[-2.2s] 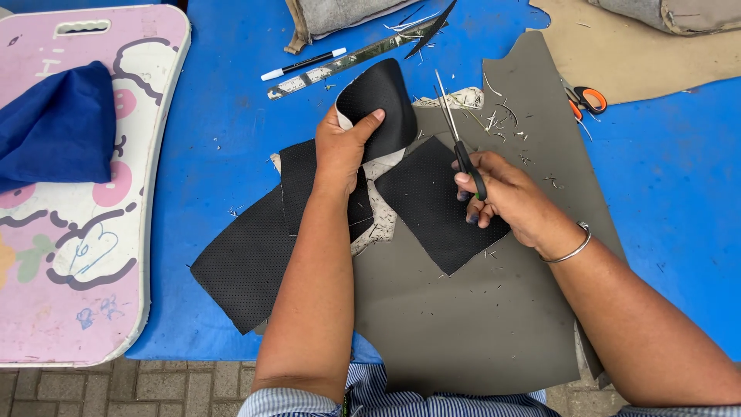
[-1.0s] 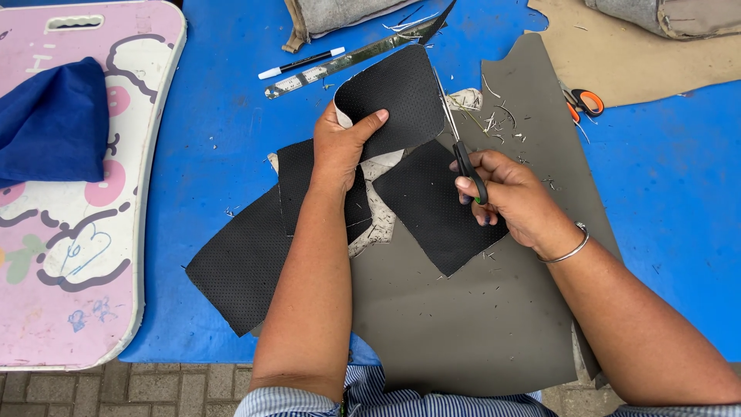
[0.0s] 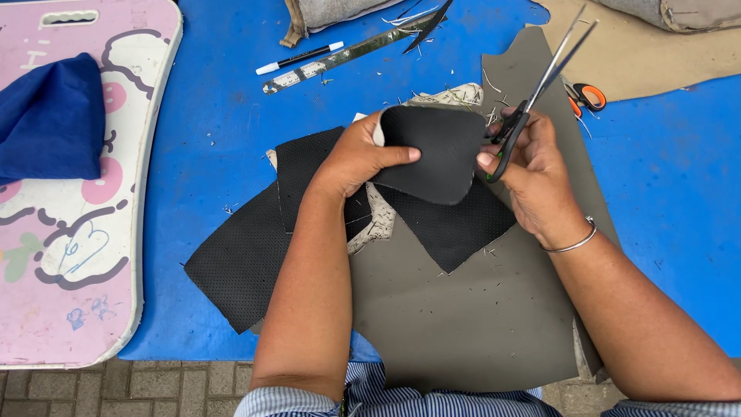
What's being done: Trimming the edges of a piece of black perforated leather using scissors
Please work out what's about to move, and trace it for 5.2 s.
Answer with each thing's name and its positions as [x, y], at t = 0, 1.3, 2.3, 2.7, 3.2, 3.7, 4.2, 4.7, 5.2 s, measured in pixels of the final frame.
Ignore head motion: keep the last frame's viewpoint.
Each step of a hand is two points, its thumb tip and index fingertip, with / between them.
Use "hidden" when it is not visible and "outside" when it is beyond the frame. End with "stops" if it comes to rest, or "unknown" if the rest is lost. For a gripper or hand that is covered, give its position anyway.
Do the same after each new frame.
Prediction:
black perforated leather piece: [428, 153] [374, 80] [404, 93] [412, 108] [421, 119] [450, 187] [451, 132] [389, 89] [404, 97]
black and green handled scissors: [527, 107] [448, 143] [463, 132] [469, 127] [476, 122] [522, 102] [520, 107] [452, 136] [458, 130]
left hand: [419, 154]/[412, 120] [388, 112]/[363, 78] [413, 137]/[390, 90] [418, 150]/[403, 103] [423, 160]/[416, 118] [429, 220]/[449, 178] [440, 152]/[435, 125] [389, 104]/[371, 88] [402, 114]/[383, 92]
right hand: [479, 155]/[506, 113] [452, 184]/[447, 166] [460, 173]/[459, 164] [465, 165]/[462, 157] [471, 160]/[471, 152] [482, 155]/[506, 114] [476, 150]/[497, 128] [455, 178]/[455, 160] [458, 173]/[459, 160]

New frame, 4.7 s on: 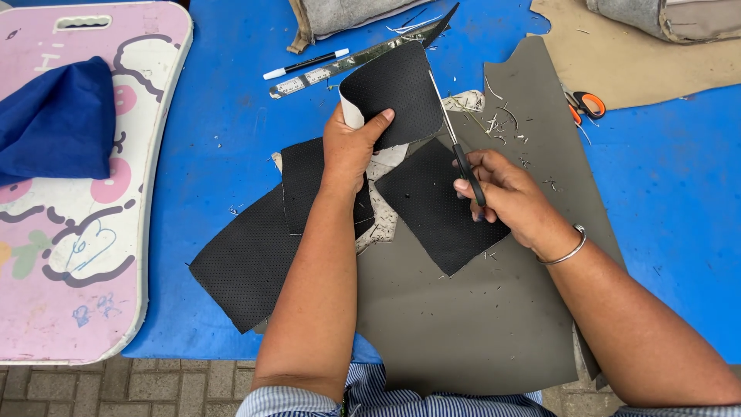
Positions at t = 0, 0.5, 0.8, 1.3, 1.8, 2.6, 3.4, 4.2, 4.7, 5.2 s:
black perforated leather piece: [394, 95] [408, 103] [416, 111] [426, 124] [452, 170] [424, 126] [379, 109] [408, 127] [417, 137] [428, 161]
black and green handled scissors: [455, 141] [461, 136] [467, 133] [475, 126] [519, 114] [493, 121] [450, 148] [461, 138] [469, 133] [506, 112]
left hand: [393, 109]/[375, 94] [406, 119]/[388, 98] [411, 127]/[397, 104] [420, 137]/[408, 116] [446, 180]/[444, 145] [416, 129]/[407, 108] [390, 111]/[365, 89] [418, 134]/[397, 106] [424, 144]/[408, 115] [434, 170]/[427, 134]
right hand: [457, 182]/[458, 164] [461, 177]/[462, 165] [463, 173]/[465, 163] [471, 164]/[474, 155] [476, 157]/[501, 122] [463, 172]/[479, 139] [455, 188]/[453, 173] [461, 177]/[462, 167] [467, 171]/[466, 166] [485, 155]/[490, 141]

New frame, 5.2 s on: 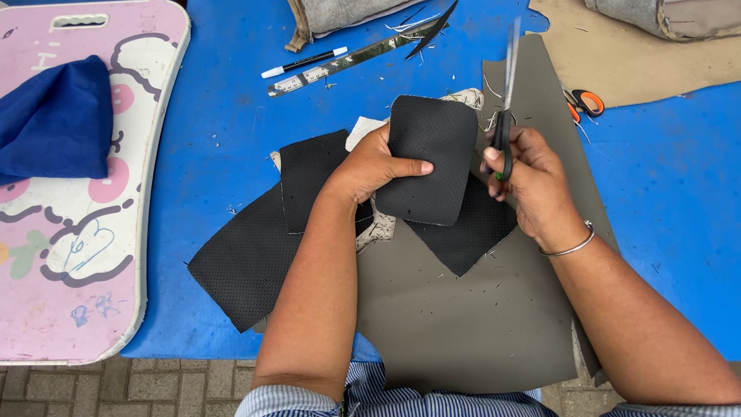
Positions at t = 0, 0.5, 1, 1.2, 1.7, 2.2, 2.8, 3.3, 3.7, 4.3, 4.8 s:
black perforated leather piece: [428, 159] [448, 146] [399, 100] [393, 98] [399, 99] [407, 106] [414, 113] [449, 149] [427, 117] [382, 93] [403, 104]
black and green handled scissors: [506, 110] [545, 115] [462, 135] [455, 139] [460, 136] [468, 132] [473, 128] [539, 107] [490, 122] [451, 143] [461, 136]
left hand: [434, 168]/[427, 132] [396, 120]/[439, 126] [382, 96]/[363, 84] [375, 96]/[359, 84] [379, 94]/[364, 85] [385, 96]/[372, 88] [395, 106]/[382, 93] [413, 114]/[423, 115] [432, 134]/[414, 102] [387, 104]/[370, 91] [406, 115]/[389, 97]
right hand: [485, 152]/[491, 139] [495, 147]/[511, 130] [464, 174]/[463, 157] [458, 181]/[456, 163] [460, 174]/[459, 165] [464, 172]/[464, 162] [469, 166]/[471, 155] [491, 147]/[508, 127] [462, 168]/[476, 146] [456, 185]/[453, 169] [460, 178]/[460, 166]

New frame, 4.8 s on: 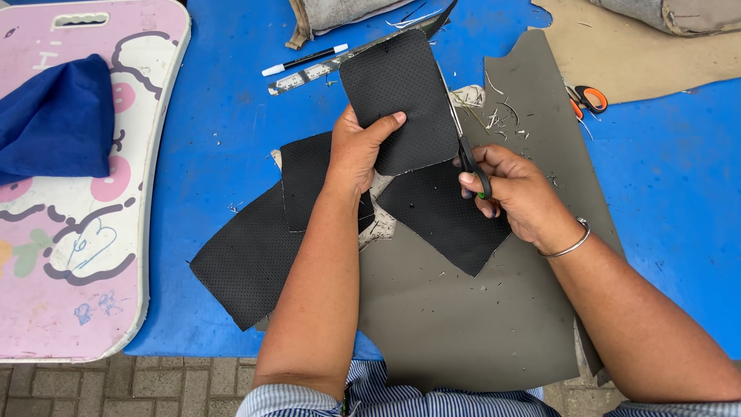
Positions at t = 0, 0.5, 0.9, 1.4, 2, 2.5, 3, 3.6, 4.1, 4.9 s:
black perforated leather piece: [402, 102] [417, 116] [424, 131] [444, 159] [382, 110] [385, 107] [382, 109] [390, 114] [402, 122] [415, 136]
black and green handled scissors: [461, 134] [468, 128] [489, 113] [551, 107] [457, 137] [452, 141] [450, 144] [451, 143] [456, 138] [464, 132]
left hand: [405, 113]/[388, 95] [417, 127]/[404, 109] [421, 142]/[410, 117] [379, 95]/[434, 109] [377, 98]/[360, 84] [369, 95]/[354, 82] [370, 93]/[352, 87] [379, 97]/[361, 88] [389, 107]/[371, 94] [405, 120]/[390, 106]
right hand: [460, 176]/[460, 164] [464, 165]/[464, 154] [479, 153]/[479, 143] [493, 145]/[516, 118] [466, 175]/[460, 161] [465, 176]/[454, 167] [461, 184]/[453, 168] [458, 185]/[454, 171] [460, 179]/[456, 164] [465, 170]/[462, 159]

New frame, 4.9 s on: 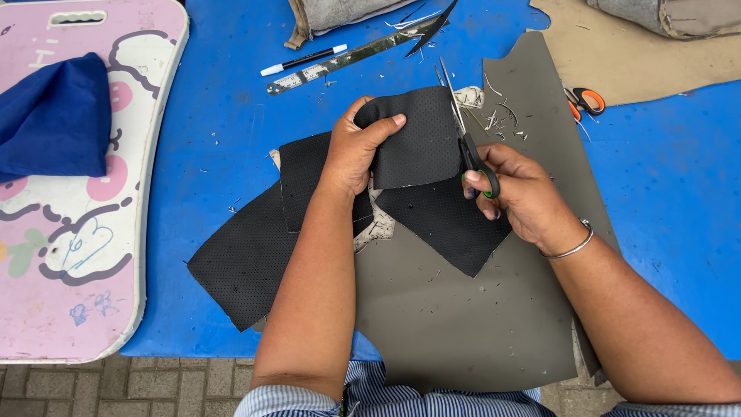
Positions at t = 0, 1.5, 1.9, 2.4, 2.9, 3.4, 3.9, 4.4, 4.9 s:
black perforated leather piece: [415, 137] [454, 155] [451, 140] [424, 119] [359, 127] [352, 117] [357, 123] [369, 129] [379, 139]
black and green handled scissors: [464, 133] [558, 119] [536, 120] [483, 122] [443, 149] [426, 169] [432, 169] [439, 162] [437, 162]
left hand: [405, 120]/[390, 106] [379, 105]/[444, 117] [430, 127]/[441, 121] [422, 132]/[421, 93] [358, 137]/[350, 112] [363, 135]/[341, 110] [370, 140]/[347, 112] [377, 147]/[357, 117] [387, 157]/[370, 130]
right hand: [465, 171]/[462, 160] [504, 144]/[524, 129] [483, 153]/[513, 131] [460, 164]/[477, 141] [449, 188]/[450, 168] [433, 210]/[426, 199] [437, 210]/[430, 197] [440, 204]/[435, 190] [440, 204]/[434, 186]

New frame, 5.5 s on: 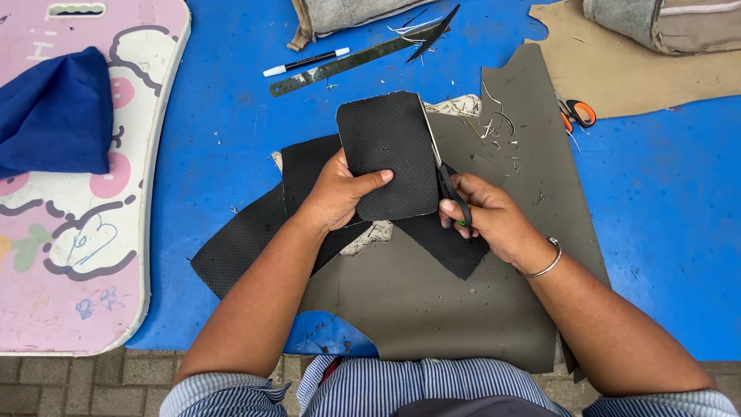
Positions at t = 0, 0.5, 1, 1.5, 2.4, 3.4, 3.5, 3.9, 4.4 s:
black perforated leather piece: [389, 155] [395, 175] [370, 177] [375, 184] [395, 238] [372, 132] [368, 139] [366, 133] [382, 136]
black and green handled scissors: [441, 163] [446, 161] [448, 188] [444, 187] [482, 160] [461, 145] [453, 155] [432, 175] [439, 165]
left hand: [393, 174]/[382, 150] [393, 194]/[389, 167] [364, 161]/[369, 170] [368, 168]/[375, 164] [404, 214]/[407, 213] [369, 151]/[328, 120] [366, 153]/[321, 109] [365, 145]/[345, 107] [383, 157]/[365, 108]
right hand: [444, 203]/[439, 191] [447, 201]/[442, 187] [465, 227]/[447, 197] [462, 225]/[446, 203] [449, 222]/[445, 174] [455, 183]/[453, 164] [452, 188]/[448, 178] [446, 203]/[432, 197] [447, 201]/[432, 188]

